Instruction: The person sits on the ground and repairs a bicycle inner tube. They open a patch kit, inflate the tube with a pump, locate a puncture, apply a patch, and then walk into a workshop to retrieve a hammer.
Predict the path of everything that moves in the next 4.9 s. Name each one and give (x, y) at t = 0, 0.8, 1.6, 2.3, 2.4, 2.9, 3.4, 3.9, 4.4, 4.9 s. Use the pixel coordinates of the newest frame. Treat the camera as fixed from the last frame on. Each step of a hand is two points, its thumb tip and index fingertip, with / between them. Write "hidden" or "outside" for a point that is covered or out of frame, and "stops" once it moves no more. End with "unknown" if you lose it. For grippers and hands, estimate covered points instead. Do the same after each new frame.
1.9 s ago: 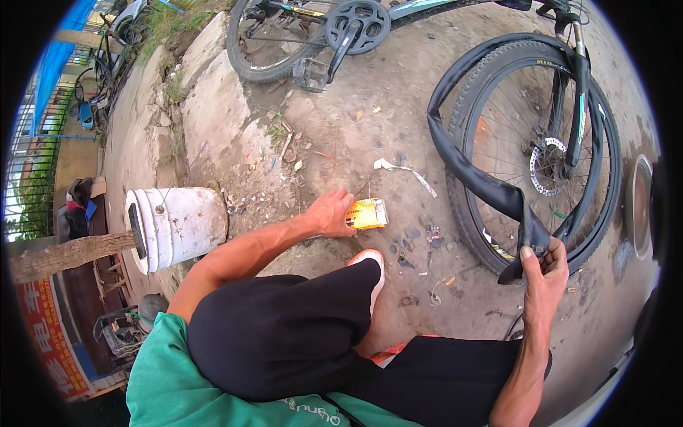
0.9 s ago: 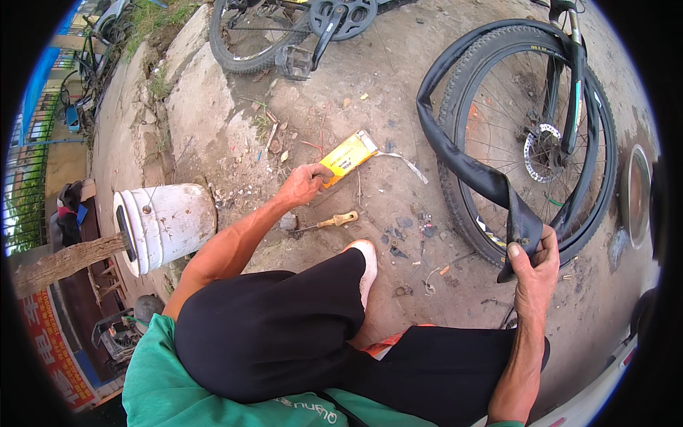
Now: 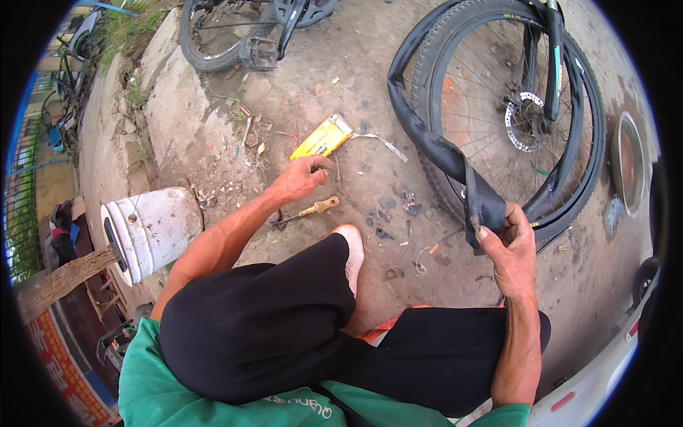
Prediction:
yellow cardboard box: (322, 140) (326, 147) (372, 195) (399, 223) (400, 221) (395, 222) (392, 222) (348, 153) (317, 147) (308, 154)
black bicycle inner tube: (446, 158) (448, 158) (440, 158) (405, 171) (406, 169) (404, 171) (403, 172) (426, 220) (422, 220) (462, 199)
left hand: (322, 176)/(329, 171) (318, 167)/(306, 148) (344, 203)/(348, 192) (357, 188)/(366, 190) (353, 185)/(366, 188) (346, 186)/(364, 188) (348, 188)/(358, 191) (298, 151)/(306, 148) (281, 159)/(283, 162) (308, 185)/(309, 175)
right hand: (479, 230)/(486, 215) (484, 222)/(487, 215) (472, 227)/(509, 178) (442, 232)/(437, 228) (442, 232)/(438, 229) (436, 238)/(435, 232) (434, 241)/(433, 231) (457, 226)/(444, 225) (445, 233)/(439, 224) (488, 215)/(476, 199)

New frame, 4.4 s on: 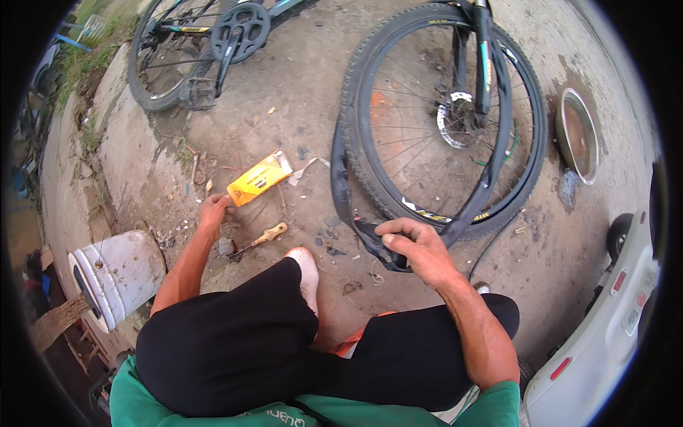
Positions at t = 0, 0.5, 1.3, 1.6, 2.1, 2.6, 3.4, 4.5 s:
yellow cardboard box: (258, 178) (246, 191) stops
black bicycle inner tube: (363, 233) (393, 207) (476, 216) (495, 215) (514, 221) (568, 217) (444, 197) (444, 194)
red air inflator with gauge and hose: (482, 254) (482, 254) (482, 254) (482, 254) (482, 254) (510, 246) (519, 360) (518, 381)
left hand: (228, 194)/(230, 196) (257, 216)/(257, 206) (500, 162)/(474, 178) (518, 170)/(515, 183) (548, 139)/(539, 158) (541, 339)/(567, 317) (548, 209)/(524, 231) (528, 231)/(513, 236)
right hand: (387, 241)/(381, 233) (420, 217)/(409, 204) (513, 221)/(507, 186) (541, 240)/(529, 219) (497, 261)/(497, 266) (482, 249)/(487, 251) (550, 239)/(542, 248) (526, 250)/(519, 253)

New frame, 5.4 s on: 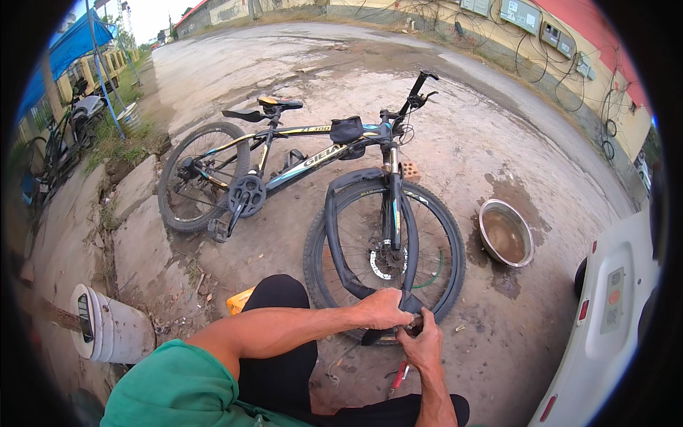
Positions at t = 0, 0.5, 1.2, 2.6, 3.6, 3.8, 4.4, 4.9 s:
black bicycle inner tube: (357, 289) (364, 276) (364, 277) (367, 293) (367, 288) (361, 282) (358, 274) (350, 268)
red air inflator with gauge and hose: (402, 371) (412, 348) (454, 310) (429, 332) (411, 341) (407, 329) (388, 363) (412, 347)
left hand: (407, 317)/(395, 313) (414, 291)/(422, 290) (407, 304)/(413, 298) (412, 316)/(395, 326) (406, 333)/(404, 318) (399, 323)/(394, 309) (395, 324)/(397, 310) (396, 310)/(395, 297)
right hand: (399, 330)/(419, 308) (426, 309)/(428, 301) (411, 328)/(407, 320) (395, 347)/(395, 336) (397, 350)/(410, 326) (409, 363)/(424, 347) (381, 377)/(384, 377) (406, 356)/(409, 363)

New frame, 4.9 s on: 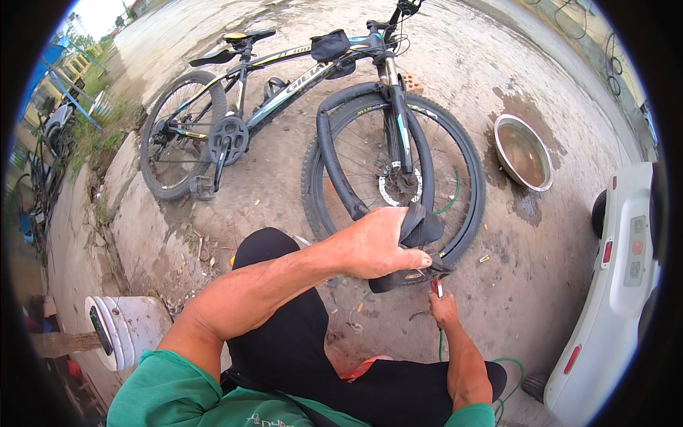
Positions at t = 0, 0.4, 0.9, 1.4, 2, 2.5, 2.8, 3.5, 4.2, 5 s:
black bicycle inner tube: (357, 210) (368, 219) (381, 232) (359, 218) (369, 222) (394, 234) (365, 239) (404, 299) (429, 292) (442, 274)
red air inflator with gauge and hose: (437, 286) (431, 299) (428, 312) (436, 312) stops
left hand: (424, 262)/(420, 242) (425, 268)/(423, 250) (428, 284)/(420, 265) (429, 257)/(410, 241) (435, 275)/(418, 250) (373, 163)/(371, 159) (292, 120)/(273, 96) (343, 271)/(352, 244) (346, 295)/(342, 286) (439, 296)/(446, 260)
right hand: (429, 294)/(433, 301) (425, 310)/(430, 316) (418, 312)/(427, 305) (438, 302)/(447, 268) (429, 305)/(448, 253) (459, 315)/(464, 280) (464, 317)/(465, 281) (520, 288)/(507, 257) (542, 280)/(530, 253) (466, 285)/(475, 248)

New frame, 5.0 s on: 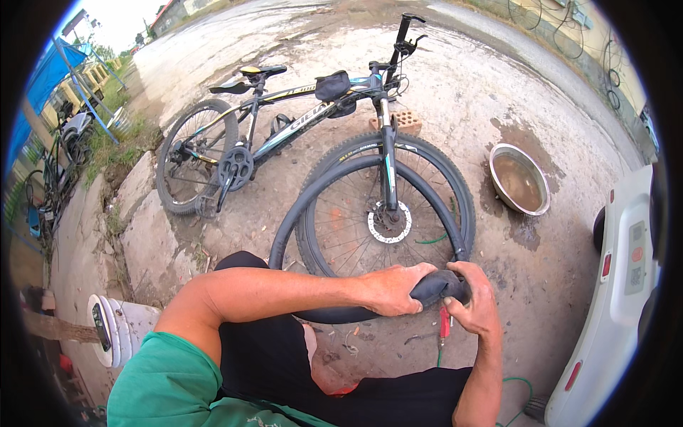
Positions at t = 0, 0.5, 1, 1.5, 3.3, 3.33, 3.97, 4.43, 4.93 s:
black bicycle inner tube: (427, 290) (429, 290) (422, 293) (424, 313) (432, 292) (435, 292) (437, 204) (444, 209) (437, 211)
left hand: (422, 309)/(431, 277) (415, 308)/(430, 277) (409, 312)/(424, 281) (399, 327)/(422, 300) (420, 311)/(419, 297) (422, 308)/(420, 295) (412, 209)/(446, 179) (424, 222)/(456, 185) (421, 225)/(450, 191)
right hand: (451, 300)/(459, 266) (457, 326)/(464, 319) (439, 317)/(445, 319) (450, 317)/(455, 314) (452, 325)/(475, 283) (446, 321)/(468, 279) (444, 263)/(462, 235) (451, 273)/(468, 246) (455, 261)/(460, 246)

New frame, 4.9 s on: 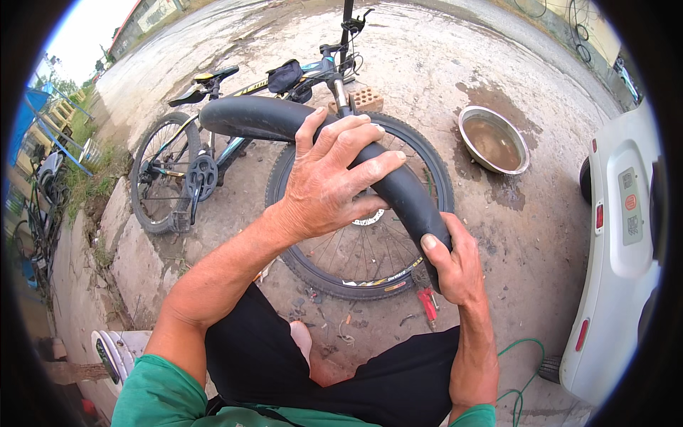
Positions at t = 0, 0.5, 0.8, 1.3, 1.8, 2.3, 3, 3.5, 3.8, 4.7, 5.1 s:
black bicycle inner tube: (395, 187) (395, 191) (395, 192) (392, 193) (398, 194) (404, 201) (383, 192) (322, 160) (327, 124) (323, 85) (328, 86)
left hand: (380, 204)/(402, 163) (381, 210)/(401, 168) (380, 211)/(400, 170) (383, 210)/(403, 172) (376, 197)/(408, 165) (378, 207)/(405, 170) (362, 208)/(368, 182) (215, 186)/(216, 178) (218, 276)/(217, 277) (214, 311)/(213, 309) (214, 287)/(212, 291)
right hand: (423, 237)/(430, 220) (441, 236)/(424, 231) (439, 232)/(424, 230) (425, 236)/(425, 234) (425, 234)/(423, 232) (424, 234)/(423, 231) (421, 231)/(424, 226) (425, 232)/(429, 228) (458, 222)/(455, 217) (463, 205)/(458, 213) (464, 208)/(457, 212)

